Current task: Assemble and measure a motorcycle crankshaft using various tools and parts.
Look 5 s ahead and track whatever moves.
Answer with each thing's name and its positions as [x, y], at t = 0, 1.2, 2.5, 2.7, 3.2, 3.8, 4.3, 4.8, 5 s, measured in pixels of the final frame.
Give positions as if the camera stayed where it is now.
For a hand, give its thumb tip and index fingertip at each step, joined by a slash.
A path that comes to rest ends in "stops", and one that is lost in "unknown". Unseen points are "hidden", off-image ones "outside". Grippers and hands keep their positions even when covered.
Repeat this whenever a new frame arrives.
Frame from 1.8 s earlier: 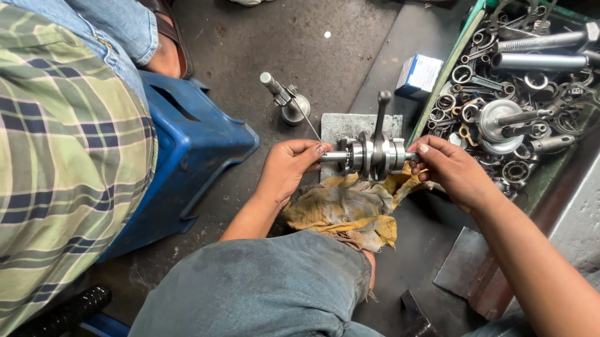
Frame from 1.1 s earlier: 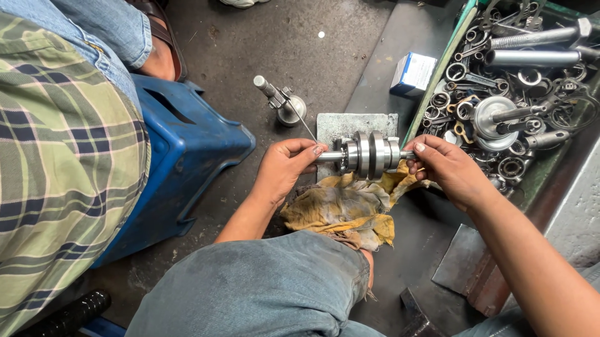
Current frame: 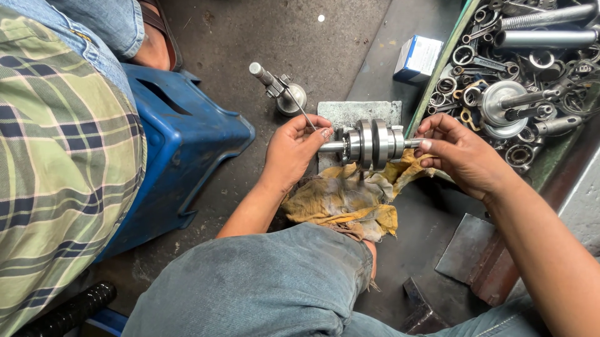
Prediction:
metal surface gauge with pointer: [284, 93] [272, 85] stops
left hand: [327, 132]/[331, 126] [296, 135]/[305, 157] [302, 144]/[304, 145] [303, 144]/[303, 150] [299, 136]/[299, 166] [302, 142]/[304, 146] [303, 134]/[301, 164] [304, 145]/[302, 154] [301, 149]/[303, 156]
right hand: [421, 146]/[422, 134] [424, 126]/[420, 150] [417, 145]/[412, 137] [419, 144]/[413, 140] [422, 125]/[421, 145] [419, 145]/[415, 134] [422, 129]/[416, 140] [413, 144]/[410, 142] [377, 151]/[379, 112]

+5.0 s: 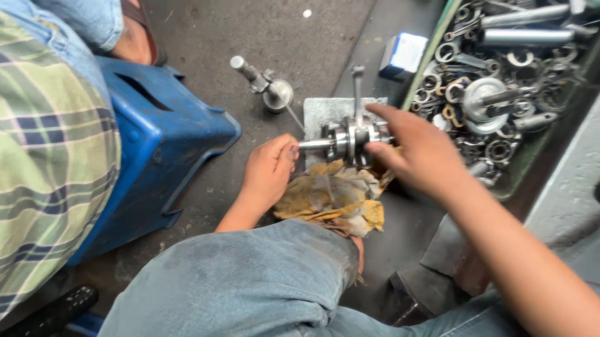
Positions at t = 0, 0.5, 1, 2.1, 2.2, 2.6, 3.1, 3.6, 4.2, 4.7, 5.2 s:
steel crankshaft with connecting rod: [356, 140] [390, 170] [385, 108] [384, 151] [382, 151] [379, 149] [369, 155] [344, 152] [353, 127] [359, 126] [363, 126]
hammer with dark handle: hidden hidden hidden [505, 168] [494, 173] [537, 210] hidden hidden hidden hidden hidden
metal surface gauge with pointer: [268, 88] [268, 88] [268, 88] [268, 88] [268, 88] [268, 88] [268, 88] [268, 88] [268, 88] [268, 88] [235, 86]
left hand: [294, 146]/[297, 153] [396, 124]/[389, 144] [467, 103]/[485, 139] [376, 187]/[386, 134] [373, 188]/[383, 135] [369, 187]/[382, 131] [363, 188]/[381, 140] [330, 180]/[353, 182] [314, 160]/[322, 156] [269, 117]/[283, 121] [294, 110]/[303, 107]
right hand: [371, 147]/[372, 107] [437, 140]/[403, 147] outside [507, 211]/[502, 188] [495, 212]/[497, 186] [487, 234]/[496, 210] outside [363, 145]/[363, 134] [367, 106]/[379, 91] [404, 113]/[407, 127] [414, 113]/[409, 122]

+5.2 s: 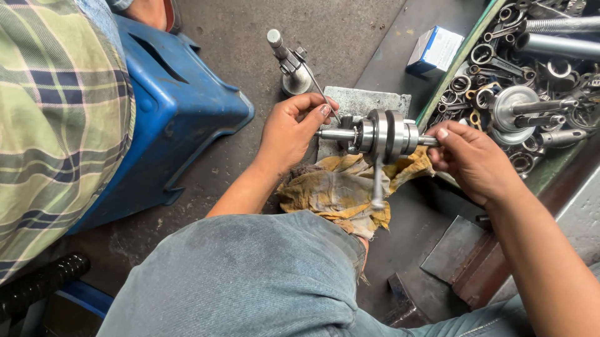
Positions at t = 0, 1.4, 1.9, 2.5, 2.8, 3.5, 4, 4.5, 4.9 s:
left hand: [327, 108]/[336, 107] [326, 122]/[324, 124] [326, 119]/[313, 135] [327, 123]/[315, 134] [319, 117]/[310, 137] [317, 98]/[330, 112] [333, 138]/[329, 108] [352, 155]/[366, 114] [355, 159]/[366, 117]
right hand: [441, 133]/[433, 142] [417, 170]/[404, 171] [425, 145]/[423, 150] [417, 148]/[405, 139] [403, 129]/[394, 125] [405, 142]/[395, 134] [405, 148]/[396, 140] [414, 111]/[408, 110] [406, 111]/[402, 109]

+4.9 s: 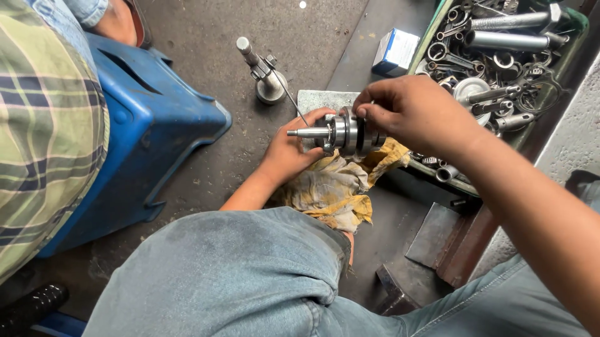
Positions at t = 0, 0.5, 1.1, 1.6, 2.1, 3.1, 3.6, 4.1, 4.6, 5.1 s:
steel crankshaft with connecting rod: [354, 132] [350, 128] [345, 160] [348, 130] [342, 122] [345, 125] [348, 123] [352, 121] [351, 123] [349, 124]
left hand: [328, 152]/[333, 110] [325, 151]/[331, 109] [316, 156]/[307, 108] [318, 159]/[318, 159] [308, 131]/[302, 125] [297, 116]/[304, 115] [298, 114]/[305, 112] [294, 111]/[307, 116] [300, 115]/[309, 117] [303, 118]/[305, 119]
right hand: [363, 99]/[361, 98] [364, 114]/[369, 103] [372, 172]/[379, 147] [366, 134]/[384, 137] [359, 130]/[371, 117] [367, 133]/[363, 124] [369, 128]/[363, 118] [370, 125]/[365, 118] [366, 116]/[363, 109] [360, 137]/[359, 130]

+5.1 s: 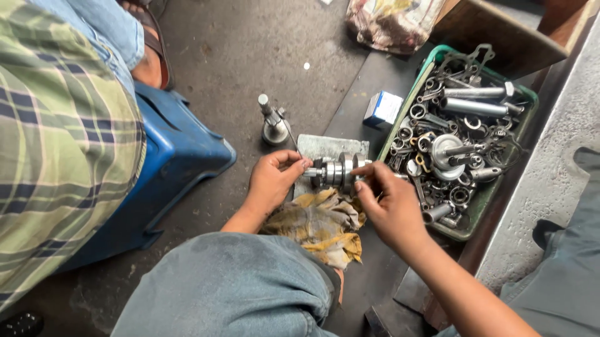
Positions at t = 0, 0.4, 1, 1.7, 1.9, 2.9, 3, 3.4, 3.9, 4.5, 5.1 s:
left hand: [306, 163]/[308, 163] [286, 156]/[297, 159] [275, 167]/[295, 165] [273, 162]/[298, 162] [280, 165]/[299, 163] [300, 176]/[300, 161] [307, 182]/[305, 157] [328, 190]/[328, 156] stops
right hand: [361, 184]/[360, 177] [364, 178]/[361, 173] [367, 175]/[371, 167] [367, 167]/[365, 159] [362, 169]/[360, 160] [362, 168]/[360, 160] [363, 167]/[360, 159] [360, 165]/[357, 157] [357, 157]/[353, 151] [356, 154]/[354, 149] [360, 178]/[358, 170]

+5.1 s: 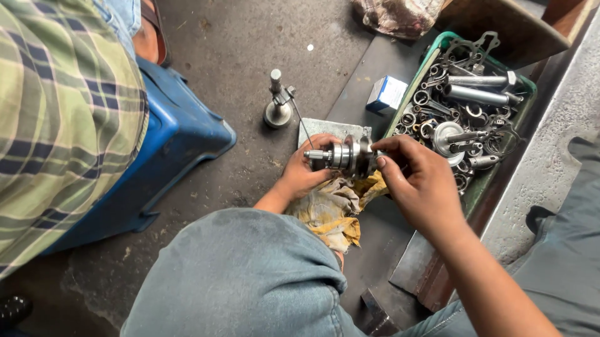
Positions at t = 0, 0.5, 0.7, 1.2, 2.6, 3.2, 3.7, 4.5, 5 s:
steel crankshaft with connecting rod: [357, 156] [356, 157] [358, 158] [357, 160] outside outside outside [357, 202] [363, 185]
left hand: [335, 174]/[337, 145] [335, 173]/[338, 144] [334, 174]/[339, 144] [335, 172]/[336, 139] outside outside [580, 309]/outside [312, 187]/[303, 149] [349, 193]/[334, 142]
right hand: [376, 163]/[374, 155] [377, 171]/[374, 162] [375, 165]/[373, 157] [376, 157]/[373, 147] outside outside/[524, 316] outside [385, 185]/[352, 187] [388, 167]/[348, 182]

